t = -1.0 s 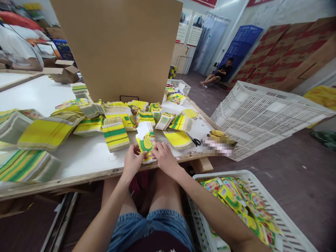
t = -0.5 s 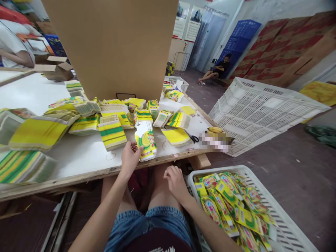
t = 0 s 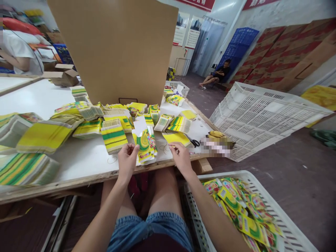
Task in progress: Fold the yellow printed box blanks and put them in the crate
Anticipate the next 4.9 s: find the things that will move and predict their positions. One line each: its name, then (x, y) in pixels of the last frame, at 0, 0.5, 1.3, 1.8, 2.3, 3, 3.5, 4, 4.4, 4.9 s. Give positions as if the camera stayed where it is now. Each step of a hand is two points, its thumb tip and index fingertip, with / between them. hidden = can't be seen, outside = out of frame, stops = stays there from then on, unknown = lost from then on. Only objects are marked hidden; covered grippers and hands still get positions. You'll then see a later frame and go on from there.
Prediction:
yellow printed box blank: (143, 143) (161, 167) (166, 181) (170, 197) (173, 200) (171, 193) (170, 193) (221, 193) hidden hidden
left hand: (140, 145)/(137, 148) (158, 170)/(164, 163) (165, 184)/(161, 164) (168, 192)/(165, 180) (170, 195)/(166, 182) (171, 187)/(171, 176) (170, 185)/(168, 173) (167, 178)/(168, 165) (151, 164)/(152, 149) (145, 159)/(152, 155)
right hand: (169, 146)/(166, 146) (166, 170)/(162, 171) (175, 182)/(175, 165) (178, 182)/(172, 180) (181, 183)/(178, 184) (178, 183)/(175, 173) (176, 182)/(174, 171) (205, 184)/(205, 185) (162, 157)/(162, 153) (155, 150)/(155, 149)

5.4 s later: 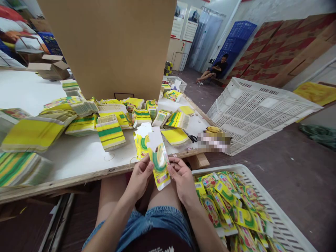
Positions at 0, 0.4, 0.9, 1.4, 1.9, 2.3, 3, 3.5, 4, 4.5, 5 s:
yellow printed box blank: (159, 161) (160, 165) (170, 180) (174, 191) (173, 188) (202, 183) hidden hidden hidden hidden hidden
yellow printed box blank: (143, 141) (143, 141) (143, 141) (143, 141) (143, 141) (143, 141) (147, 139) (162, 164) (165, 168) (173, 184) (174, 188)
left hand: (154, 162)/(159, 153) (160, 166)/(164, 163) (170, 186)/(166, 165) (174, 187)/(172, 169) (174, 184)/(172, 167) (174, 177)/(173, 162) (142, 153)/(148, 147) (156, 166)/(159, 153) (163, 167)/(164, 162) (172, 186)/(169, 168) (173, 185)/(172, 170)
right hand: (168, 164)/(169, 159) (166, 172)/(166, 173) (177, 176)/(176, 165) (185, 173)/(179, 172) (176, 175)/(174, 166) (203, 173)/(201, 173) (167, 163)/(164, 165) (169, 167)/(169, 163) (168, 172)/(169, 176) (178, 177)/(174, 171) (186, 170)/(180, 164)

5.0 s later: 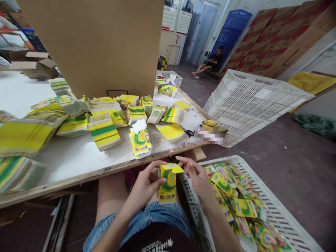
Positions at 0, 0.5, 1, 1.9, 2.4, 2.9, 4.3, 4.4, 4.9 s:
yellow printed box blank: (168, 183) (169, 183) (219, 186) hidden hidden hidden hidden hidden hidden
yellow printed box blank: (140, 139) (140, 139) (139, 137) (158, 166) (155, 168) (160, 174) (168, 186) (170, 187) (200, 183)
left hand: (169, 180)/(168, 165) (170, 178)/(168, 163) (146, 154)/(145, 144) (153, 168)/(156, 154) (156, 168)/(161, 164) (159, 179)/(157, 158) (168, 181)/(166, 166) (171, 183)/(169, 168) (144, 155)/(144, 146)
right hand: (181, 164)/(176, 159) (171, 173)/(169, 163) (210, 185)/(209, 182) (170, 170)/(168, 167) (162, 174)/(162, 176) (170, 176)/(170, 158) (173, 171)/(170, 166) (174, 170)/(171, 167) (196, 180)/(195, 177)

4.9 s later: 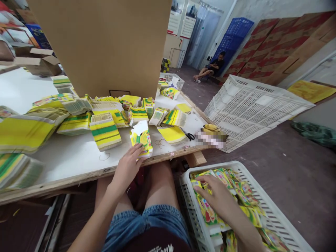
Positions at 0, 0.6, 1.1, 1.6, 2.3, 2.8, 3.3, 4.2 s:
yellow printed box blank: (141, 139) (161, 160) (165, 164) (158, 171) (169, 191) (170, 185) (175, 190) (257, 226)
yellow printed box blank: hidden (145, 147) (143, 154) (141, 154) (141, 154) (141, 154) (141, 154) (162, 157)
left hand: (145, 157)/(145, 147) (150, 175)/(159, 169) (149, 168)/(149, 153) (159, 176)/(165, 166) (169, 194)/(167, 175) (170, 185)/(170, 167) (177, 188)/(174, 168) (150, 173)/(147, 163)
right hand: (197, 185)/(196, 182) (169, 161)/(166, 161) (174, 169)/(175, 165) (166, 178)/(165, 174) (177, 178)/(174, 178) (179, 176)/(174, 168) (177, 175)/(176, 169) (169, 166)/(170, 162)

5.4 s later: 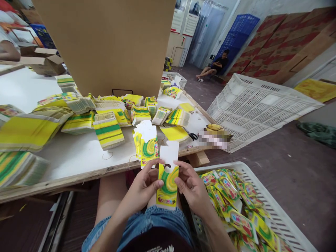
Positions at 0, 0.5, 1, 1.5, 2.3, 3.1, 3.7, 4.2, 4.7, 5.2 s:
yellow printed box blank: (168, 179) (173, 191) (171, 185) (203, 189) hidden hidden hidden hidden hidden hidden
yellow printed box blank: (149, 146) (149, 146) (149, 146) (149, 146) (165, 153) (167, 172) (167, 179) (163, 172) (172, 185) (175, 195)
left hand: (166, 182)/(164, 164) (172, 189)/(170, 168) (172, 183)/(171, 166) (168, 180)/(169, 164) (151, 176)/(164, 167) (162, 174)/(167, 162) (162, 179)/(174, 168) (164, 170)/(166, 166) (172, 186)/(167, 167) (176, 190)/(175, 171)
right hand: (176, 177)/(174, 164) (186, 169)/(185, 165) (175, 176)/(176, 166) (200, 174)/(200, 173) (170, 158)/(165, 160) (168, 176)/(160, 178) (173, 174)/(169, 176) (169, 177)/(168, 183) (180, 178)/(178, 168) (185, 175)/(178, 170)

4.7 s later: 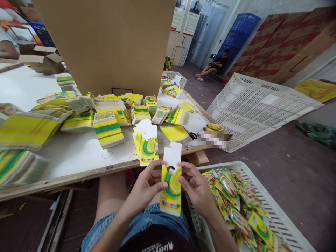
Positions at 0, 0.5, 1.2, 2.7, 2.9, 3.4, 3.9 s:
yellow printed box blank: (171, 183) (174, 194) (174, 190) (228, 173) stops
yellow printed box blank: (149, 145) (149, 145) (149, 145) (165, 157) (158, 166) (162, 163) (172, 185)
left hand: (171, 185)/(167, 166) (175, 189)/(175, 170) (176, 185)/(173, 167) (155, 171)/(154, 155) (155, 171)/(165, 161) (162, 169)/(154, 156) (171, 186)/(168, 164)
right hand: (180, 177)/(177, 167) (184, 174)/(177, 169) (177, 179)/(176, 167) (168, 165)/(168, 162) (167, 173)/(168, 168) (169, 172)/(171, 170) (179, 172)/(177, 176)

